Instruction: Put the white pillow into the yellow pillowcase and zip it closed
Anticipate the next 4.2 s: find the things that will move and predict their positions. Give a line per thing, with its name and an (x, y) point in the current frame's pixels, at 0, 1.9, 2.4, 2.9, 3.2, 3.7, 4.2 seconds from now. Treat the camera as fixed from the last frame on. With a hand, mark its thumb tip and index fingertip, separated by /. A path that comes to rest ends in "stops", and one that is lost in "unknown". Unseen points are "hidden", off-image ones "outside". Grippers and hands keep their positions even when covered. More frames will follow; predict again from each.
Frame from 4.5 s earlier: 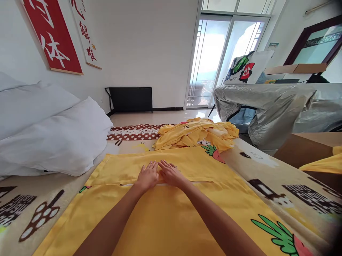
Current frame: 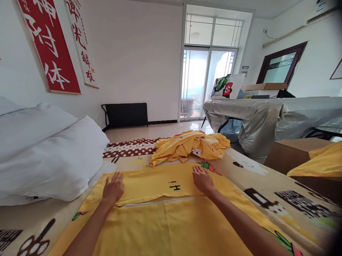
yellow pillowcase with carrot print: (159, 215) (159, 215) (159, 218) (160, 222) (158, 219) (172, 213) (173, 212)
left hand: (122, 183)/(124, 175) (114, 227)/(124, 210) (163, 193)/(163, 185) (164, 193)/(165, 192) (164, 194)/(165, 187) (162, 182)/(158, 177) (160, 177)/(155, 176)
right hand: (194, 174)/(192, 167) (213, 210)/(206, 201) (171, 218)/(165, 209) (172, 216)/(165, 205) (172, 215)/(169, 217) (171, 236)/(171, 237) (171, 247)/(168, 245)

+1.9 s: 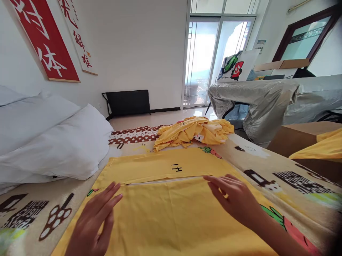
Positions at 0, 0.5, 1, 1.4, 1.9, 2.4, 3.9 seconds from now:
yellow pillowcase with carrot print: (163, 199) (162, 194) (163, 197) (162, 195) (174, 190) (175, 189) (167, 196)
left hand: (124, 198)/(132, 186) (166, 173)/(166, 167) (167, 173)/(168, 172) (167, 174)/(168, 169) (165, 164)/(161, 160) (163, 160)/(158, 159) unknown
right hand: (212, 186)/(206, 179) (174, 193)/(168, 186) (174, 192)/(168, 183) (174, 191)/(171, 192) (173, 206)/(174, 207) (173, 214)/(170, 213) (175, 193)/(174, 197)

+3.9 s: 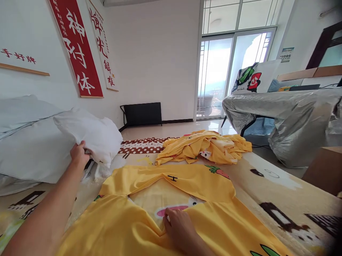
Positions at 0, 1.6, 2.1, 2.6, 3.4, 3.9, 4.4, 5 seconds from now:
yellow pillowcase with carrot print: (160, 217) outside outside outside (129, 224) (131, 212) (129, 209) (111, 223)
white pillow: hidden (71, 33) (182, 152) (255, 215) (223, 182) (211, 175) (212, 178) (216, 177)
right hand: (168, 216)/(167, 221) (125, 170)/(130, 156) (241, 149)/(237, 143) (183, 156)/(183, 154) (173, 172)/(174, 152) (166, 171)/(168, 157) (165, 171)/(168, 158) (170, 173)/(172, 155)

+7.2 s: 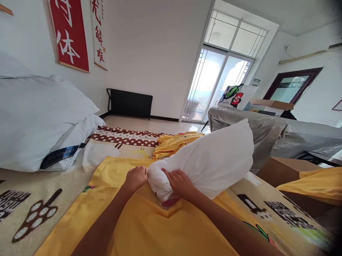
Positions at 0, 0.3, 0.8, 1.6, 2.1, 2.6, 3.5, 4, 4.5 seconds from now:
white pillow: (208, 164) (213, 157) (243, 172) (220, 198) (225, 201) (229, 204) (238, 207) (235, 207) (235, 207)
left hand: (146, 173)/(145, 176) (146, 169)/(146, 174) (146, 168)/(148, 170) (165, 184)/(161, 186) (165, 176)/(164, 180) (163, 170)/(163, 175) (163, 175)/(160, 176) (159, 178)/(153, 181) (155, 178)/(158, 177)
right hand: (173, 180)/(162, 170) (192, 161)/(192, 165) (200, 143)/(202, 148) (167, 163)/(163, 160) (170, 175)/(166, 170) (168, 193)/(164, 165) (188, 177)/(179, 164) (187, 179)/(176, 166) (185, 179)/(177, 170)

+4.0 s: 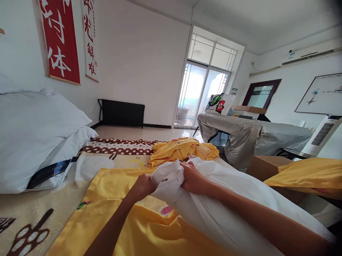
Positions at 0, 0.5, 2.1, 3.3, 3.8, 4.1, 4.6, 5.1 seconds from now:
yellow pillowcase with carrot print: (152, 224) (152, 224) (152, 224) (152, 224) (153, 215) (153, 212) (153, 214) (143, 225)
white pillow: (226, 203) (226, 203) (227, 203) (252, 176) (261, 164) (249, 162) (227, 161) (208, 186)
left hand: (157, 185)/(152, 188) (153, 185)/(156, 183) (153, 191)/(159, 189) (161, 206)/(162, 201) (174, 242)/(176, 224) (174, 244)/(176, 228) (173, 248)/(178, 227) (150, 213)/(147, 219)
right hand: (183, 183)/(172, 171) (181, 183)/(173, 174) (181, 184)/(174, 178) (225, 125)/(227, 126) (236, 108)/(242, 113) unknown

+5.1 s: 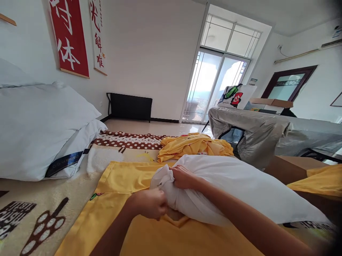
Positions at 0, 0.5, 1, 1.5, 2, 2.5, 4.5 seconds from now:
yellow pillowcase with carrot print: (155, 224) (156, 225) (155, 233) (155, 232) (156, 232) (158, 233) hidden
white pillow: (227, 188) (232, 192) (229, 193) (226, 190) (226, 197) (232, 201) (257, 209)
left hand: (163, 213)/(159, 219) (144, 197)/(151, 193) (143, 179)/(154, 172) (145, 174)/(152, 171) (150, 173)/(153, 172) (151, 172)/(155, 168) unknown
right hand: (175, 180)/(169, 176) (169, 189)/(167, 184) (164, 192)/(164, 191) (155, 194)/(154, 193) (157, 184)/(153, 182) (157, 184)/(153, 180) (174, 205)/(163, 188)

